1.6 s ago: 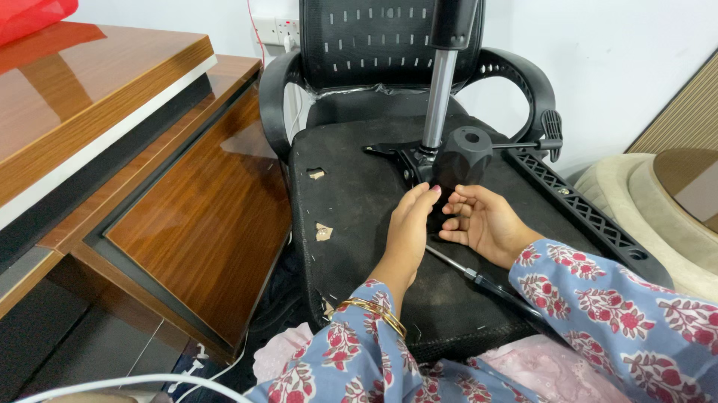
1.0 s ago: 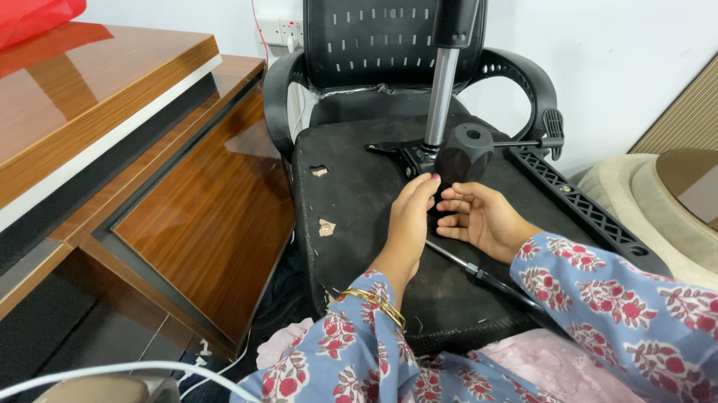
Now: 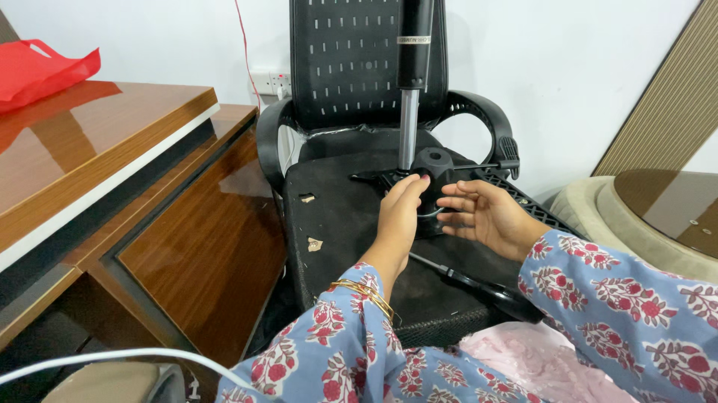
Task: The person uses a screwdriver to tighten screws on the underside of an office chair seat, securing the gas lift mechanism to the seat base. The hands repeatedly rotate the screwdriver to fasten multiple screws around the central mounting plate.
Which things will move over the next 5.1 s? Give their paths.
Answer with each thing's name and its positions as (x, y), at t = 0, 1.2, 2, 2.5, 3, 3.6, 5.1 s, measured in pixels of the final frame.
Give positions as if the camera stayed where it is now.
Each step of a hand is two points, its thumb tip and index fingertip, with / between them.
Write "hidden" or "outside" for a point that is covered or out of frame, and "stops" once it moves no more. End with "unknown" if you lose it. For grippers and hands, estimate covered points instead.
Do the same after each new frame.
black-handled screwdriver: (471, 282) (483, 281) (448, 181) (439, 167) (418, 170) (414, 172) (426, 185)
left hand: (424, 180)/(425, 179) (468, 287)/(472, 272) (412, 219)/(400, 190) (404, 245)/(386, 214) (408, 249)/(389, 219) (406, 251)/(386, 217) (387, 244)/(384, 222)
right hand: (464, 183)/(445, 193) (482, 216)/(473, 220) (457, 193)/(476, 164) (438, 158)/(463, 116) (422, 161)/(442, 118) (404, 154)/(429, 133) (431, 194)/(431, 143)

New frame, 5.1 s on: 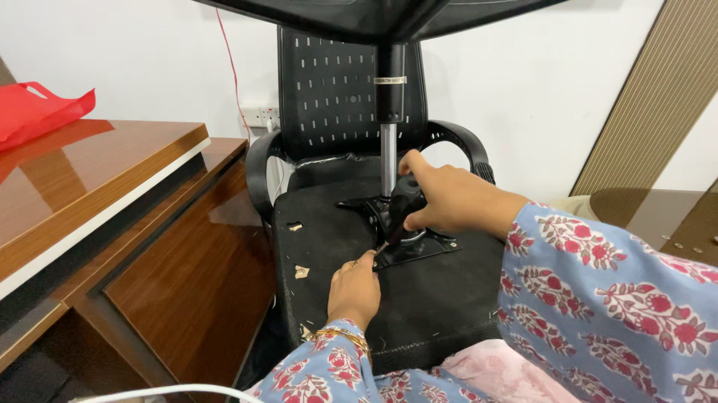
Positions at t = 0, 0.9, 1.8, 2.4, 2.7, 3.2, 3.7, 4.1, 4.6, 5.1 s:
black-handled screwdriver: (404, 219) (395, 220) (398, 212) (398, 214) (396, 214) (384, 212) (383, 207) stops
left hand: (375, 274)/(371, 252) (376, 274)/(372, 253) (372, 276)/(367, 245) (376, 275)/(364, 238) (375, 275)/(365, 240) (375, 274)/(372, 252) stops
right hand: (412, 225)/(411, 175) (396, 228)/(412, 206) (400, 207)/(408, 188) (401, 205)/(411, 186) (395, 207)/(405, 186) (382, 216)/(396, 177) (371, 197)/(382, 168) (389, 196)/(383, 163) (376, 192)/(375, 162) (374, 189)/(383, 164)

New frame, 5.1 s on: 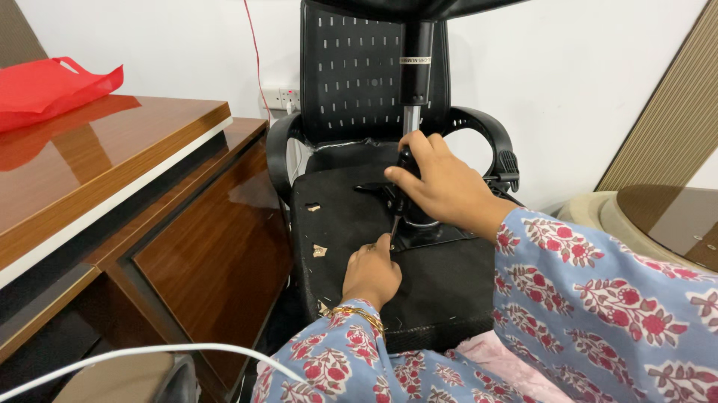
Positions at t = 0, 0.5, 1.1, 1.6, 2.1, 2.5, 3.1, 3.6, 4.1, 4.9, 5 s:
black-handled screwdriver: (403, 190) (401, 193) (401, 190) (406, 194) (402, 192) (402, 190) (395, 197) (383, 201) (393, 191) (429, 192) (443, 202)
left hand: (389, 261)/(385, 235) (390, 262)/(384, 237) (391, 262)/(385, 237) (390, 263)/(384, 237) (387, 264)/(381, 231) (388, 265)/(379, 227) (388, 267)/(378, 231) (395, 222)/(389, 230) (393, 246)/(384, 228) (386, 262)/(384, 229) (386, 260)/(384, 229)
right hand: (393, 174)/(404, 148) (408, 169)/(404, 147) (403, 170)/(409, 135) (397, 173)/(406, 152) (408, 174)/(408, 139) (402, 170)/(401, 138) (386, 181)/(391, 158) (359, 179)/(371, 174) (381, 181)/(388, 153) (435, 169)/(452, 155) (460, 172)/(477, 161)

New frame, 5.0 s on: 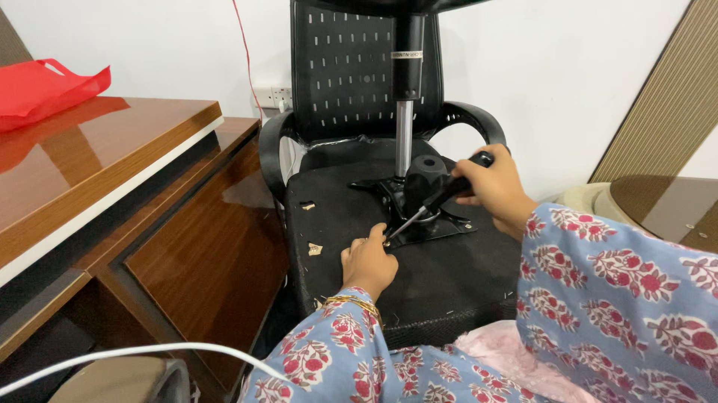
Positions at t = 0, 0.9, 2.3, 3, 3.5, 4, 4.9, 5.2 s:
black-handled screwdriver: (440, 196) (445, 221) (453, 256) stops
black chair seat with gas lift assembly: (411, 215) (411, 215) (411, 215) (411, 215) (431, 220) (434, 223) (420, 234) (422, 227)
left hand: (385, 257)/(382, 225) (387, 254)/(383, 225) (403, 223)/(397, 207) (406, 190)/(410, 204) (457, 217)/(422, 192) (457, 205)/(422, 197) (425, 175)/(431, 197) (405, 172)/(419, 186)
right hand: (457, 167)/(473, 156) (477, 193)/(489, 196) (480, 216)/(484, 220) (506, 239)/(539, 228) (511, 248)/(540, 243) (521, 252)/(547, 251) (514, 247)/(540, 241) (490, 237)/(512, 212)

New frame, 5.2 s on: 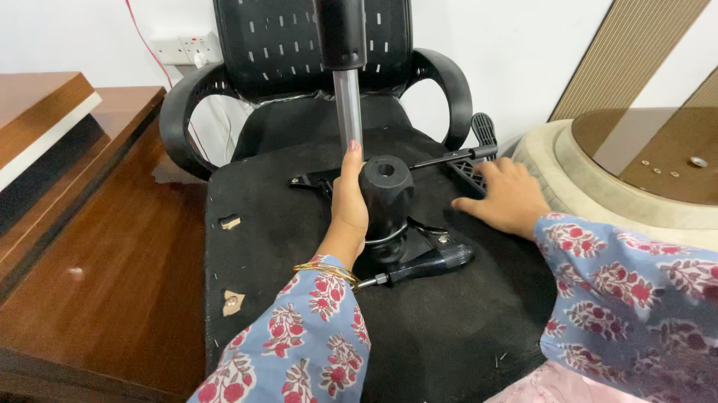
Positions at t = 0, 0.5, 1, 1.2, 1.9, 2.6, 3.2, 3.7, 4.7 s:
black-handled screwdriver: (413, 269) (413, 269) (413, 269) (413, 269) (413, 269) (390, 273) (309, 191) (322, 193) (319, 195)
black chair seat with gas lift assembly: (370, 231) (370, 229) (368, 231) (366, 230) (357, 248) (367, 235) stops
left hand: (350, 145)/(373, 156) (348, 145)/(386, 169) (348, 145)/(391, 171) (349, 147)/(386, 173) (342, 179)/(359, 185) (370, 285)/(372, 278) (361, 210)/(365, 204) (386, 223)/(383, 207) (361, 256)/(364, 244)
right hand: (458, 206)/(481, 173) (376, 245)/(379, 184) (386, 242)/(380, 202) (391, 244)/(384, 205) (403, 278)/(415, 228) (418, 263)/(422, 261) (344, 164)/(341, 138) (322, 174)/(343, 148) (313, 186)/(335, 160)

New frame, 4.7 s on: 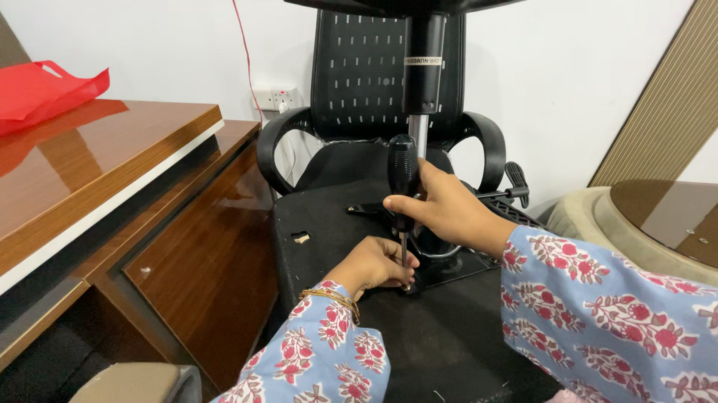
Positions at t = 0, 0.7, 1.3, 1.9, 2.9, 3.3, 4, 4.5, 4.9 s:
black-handled screwdriver: (403, 204) (398, 206) (385, 210) (389, 208) (399, 205) (404, 204) (412, 202) (408, 200) (401, 201)
left hand: (411, 275)/(413, 265) (408, 273)/(406, 265) (409, 266)/(411, 245) (403, 228)/(410, 223) (415, 223)/(408, 224) (430, 225)/(406, 219) (423, 221)/(415, 213) (412, 227)/(409, 210) (414, 232)/(400, 209)
right hand: (389, 202)/(405, 186) (394, 212)/(405, 167) (372, 210)/(391, 198) (378, 207)/(392, 198) (385, 199)/(396, 181) (386, 189)/(401, 169) (393, 184)/(411, 160) (403, 179)/(402, 150) (391, 189)/(402, 168)

